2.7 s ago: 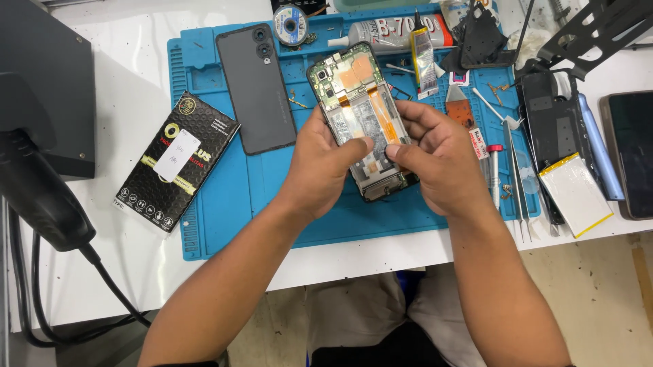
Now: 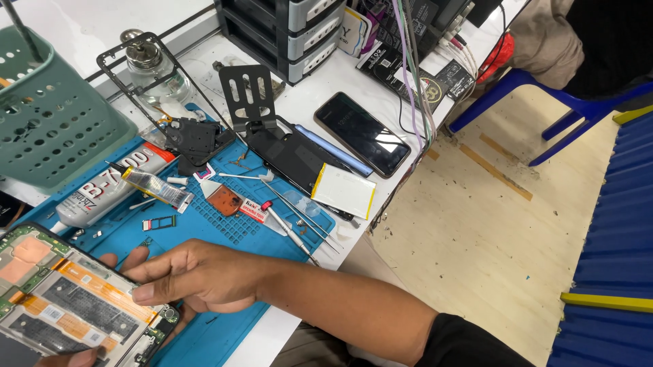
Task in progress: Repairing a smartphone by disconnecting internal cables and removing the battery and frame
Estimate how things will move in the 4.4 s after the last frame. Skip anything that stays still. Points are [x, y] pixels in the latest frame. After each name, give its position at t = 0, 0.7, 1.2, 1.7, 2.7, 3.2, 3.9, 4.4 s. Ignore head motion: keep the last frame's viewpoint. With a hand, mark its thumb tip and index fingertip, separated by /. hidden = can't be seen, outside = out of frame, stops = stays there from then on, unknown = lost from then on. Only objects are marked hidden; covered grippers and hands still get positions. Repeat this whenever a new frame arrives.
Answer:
opened smartphone with exposed circuit board: [73, 304] [76, 309] [62, 315] [49, 327] [62, 331] [130, 313] [144, 311] [161, 326]
right hand: [147, 293]/[115, 283] [145, 292]/[116, 287] [144, 300]/[127, 304] [141, 315]/[123, 323] [198, 353]/[186, 330] outside/[108, 335] outside/[121, 338] [150, 306]/[149, 235]

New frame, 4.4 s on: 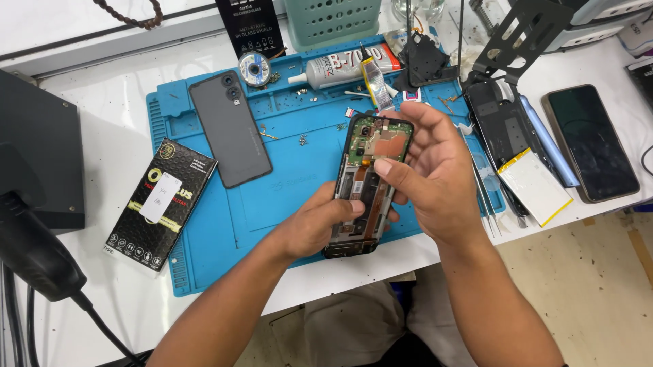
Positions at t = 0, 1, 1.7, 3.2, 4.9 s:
opened smartphone with exposed circuit board: [366, 186] [373, 193] [374, 194] [356, 178] [310, 146]
left hand: [362, 205]/[392, 190] [369, 209]/[389, 217] [369, 210]/[385, 220] [358, 197]/[390, 188] [280, 140]/[341, 125]
right hand: [381, 163]/[403, 109] [379, 168]/[397, 135] [380, 168]/[400, 133] [416, 160]/[424, 122] outside/[398, 354]

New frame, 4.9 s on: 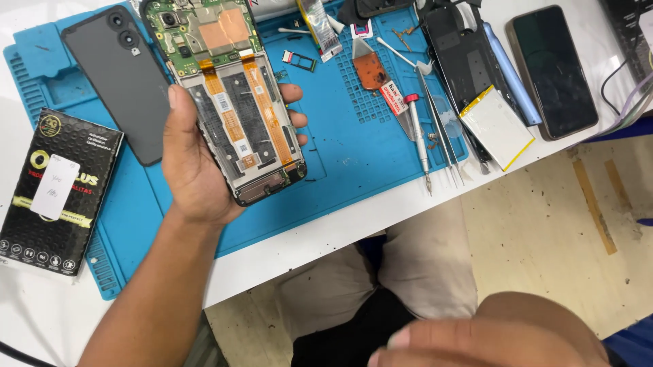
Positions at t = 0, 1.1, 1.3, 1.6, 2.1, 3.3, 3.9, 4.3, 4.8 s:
opened smartphone with exposed circuit board: [227, 100] [239, 104] [239, 104] [238, 104] [252, 112] [277, 119] [278, 119] [280, 120] [274, 120]
silver phone battery with yellow edges and green tab: [497, 127] [497, 125] [507, 114] [527, 109] [421, 131] [297, 149] [296, 152] [293, 153] [288, 153]
left hand: [174, 94]/[267, 68] [186, 92]/[275, 72] [183, 93]/[276, 71] [183, 95]/[278, 70] [199, 104]/[288, 81] [226, 103]/[320, 106] [225, 103]/[324, 113] [227, 105]/[324, 112] [223, 107]/[320, 105]
right hand: outside/[353, 345] [496, 153]/[505, 126] [520, 142]/[519, 119] [565, 120]/[560, 104] [452, 151]/[447, 126] [322, 169]/[318, 147] [318, 171]/[310, 146] [316, 171]/[302, 144] [313, 172]/[296, 155]

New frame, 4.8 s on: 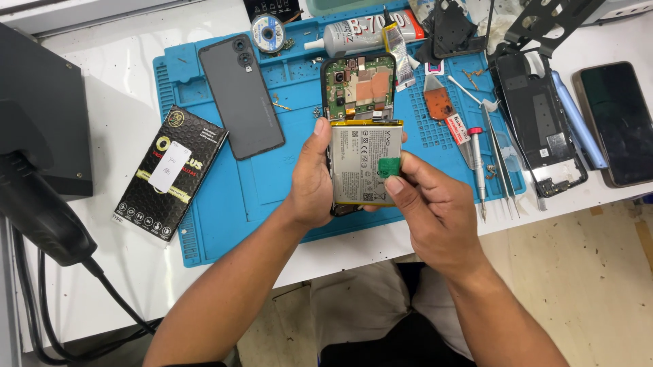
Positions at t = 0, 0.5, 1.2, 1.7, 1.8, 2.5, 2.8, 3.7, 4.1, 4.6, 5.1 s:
opened smartphone with exposed circuit board: [359, 135] [348, 130] [346, 122] [348, 122] [348, 123] [344, 123] [346, 124] stops
left hand: [323, 119]/[398, 128] [313, 123]/[390, 126] [308, 122]/[381, 110] [308, 120]/[386, 116] [308, 121]/[387, 117] [310, 119]/[377, 107] [311, 121]/[381, 109] [313, 120]/[370, 114] [319, 122]/[382, 118] [316, 122]/[374, 113] [314, 120]/[384, 115]
right hand: [390, 180]/[373, 165] [393, 181]/[382, 143] [379, 190]/[390, 138] [365, 189]/[392, 134] [366, 189]/[392, 135] [365, 196]/[391, 137] [368, 199]/[386, 145] [358, 194]/[400, 131] [355, 192]/[402, 131] [356, 196]/[399, 133] [352, 194]/[397, 125]

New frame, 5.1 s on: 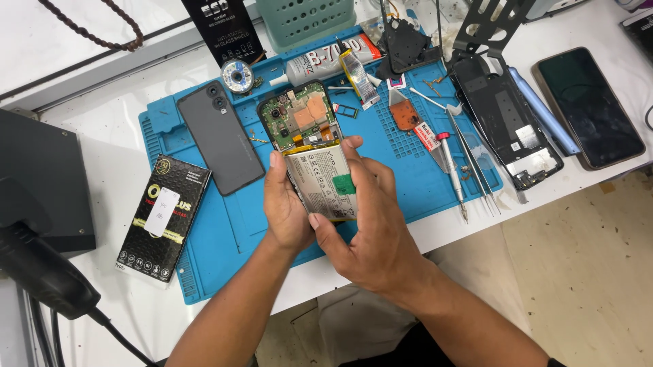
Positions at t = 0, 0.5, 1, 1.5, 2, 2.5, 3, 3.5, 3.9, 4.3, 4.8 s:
opened smartphone with exposed circuit board: [309, 153] [309, 153] [308, 154] [293, 160] [297, 157] [298, 157] [296, 157] [301, 155] [304, 155] [296, 151] [299, 152]
silver phone battery with yellow edges and green tab: [321, 182] [323, 180] [321, 179] [316, 173] [317, 173] [316, 174] [314, 173] [315, 173] [318, 172] [310, 170] [313, 173]
left hand: [275, 153]/[342, 137] [274, 153]/[342, 136] [272, 152]/[343, 138] [271, 155]/[316, 139] [269, 157]/[320, 144] [277, 159]/[325, 142] [276, 157]/[328, 147] [328, 163]/[327, 149] [324, 159]/[330, 142] [308, 164]/[329, 131] [311, 169]/[334, 136]
right hand: [317, 217]/[347, 148] [319, 215]/[348, 146] [324, 205]/[341, 152] [334, 187]/[341, 139] [331, 185]/[341, 140] [329, 186]/[338, 141] [329, 187]/[345, 142] [335, 188]/[355, 141] [335, 193]/[384, 139] [348, 202]/[362, 170] [364, 195]/[362, 183]

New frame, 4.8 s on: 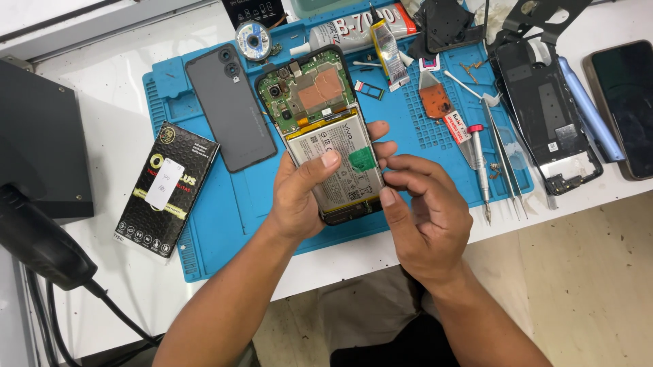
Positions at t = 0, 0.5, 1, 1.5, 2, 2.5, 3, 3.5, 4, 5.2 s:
opened smartphone with exposed circuit board: [321, 136] [331, 140] [335, 144] [336, 144] [344, 148] [344, 148] [343, 146] [345, 150] [344, 147] [351, 147]
silver phone battery with yellow edges and green tab: [335, 160] [343, 165] [345, 168] [345, 170] [352, 171] stops
left hand: [334, 157]/[361, 120] [350, 159]/[369, 126] [361, 165]/[375, 136] [361, 171]/[381, 144] [368, 170]/[384, 142] [368, 169]/[382, 137] [371, 163]/[380, 135] stops
right hand: [389, 190]/[387, 176] [395, 186]/[395, 182] [402, 195]/[402, 194] [403, 200]/[398, 202] [401, 191]/[398, 185] [401, 189]/[401, 188] [401, 187]/[401, 187] [402, 188]/[401, 200] [401, 191]/[395, 191] [397, 181]/[403, 179]

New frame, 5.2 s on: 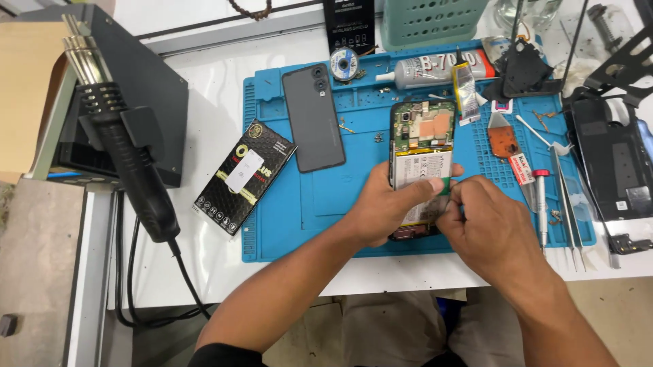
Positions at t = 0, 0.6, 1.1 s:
left hand: [440, 183]/[451, 167] [454, 187]/[444, 166] [459, 190]/[439, 171]

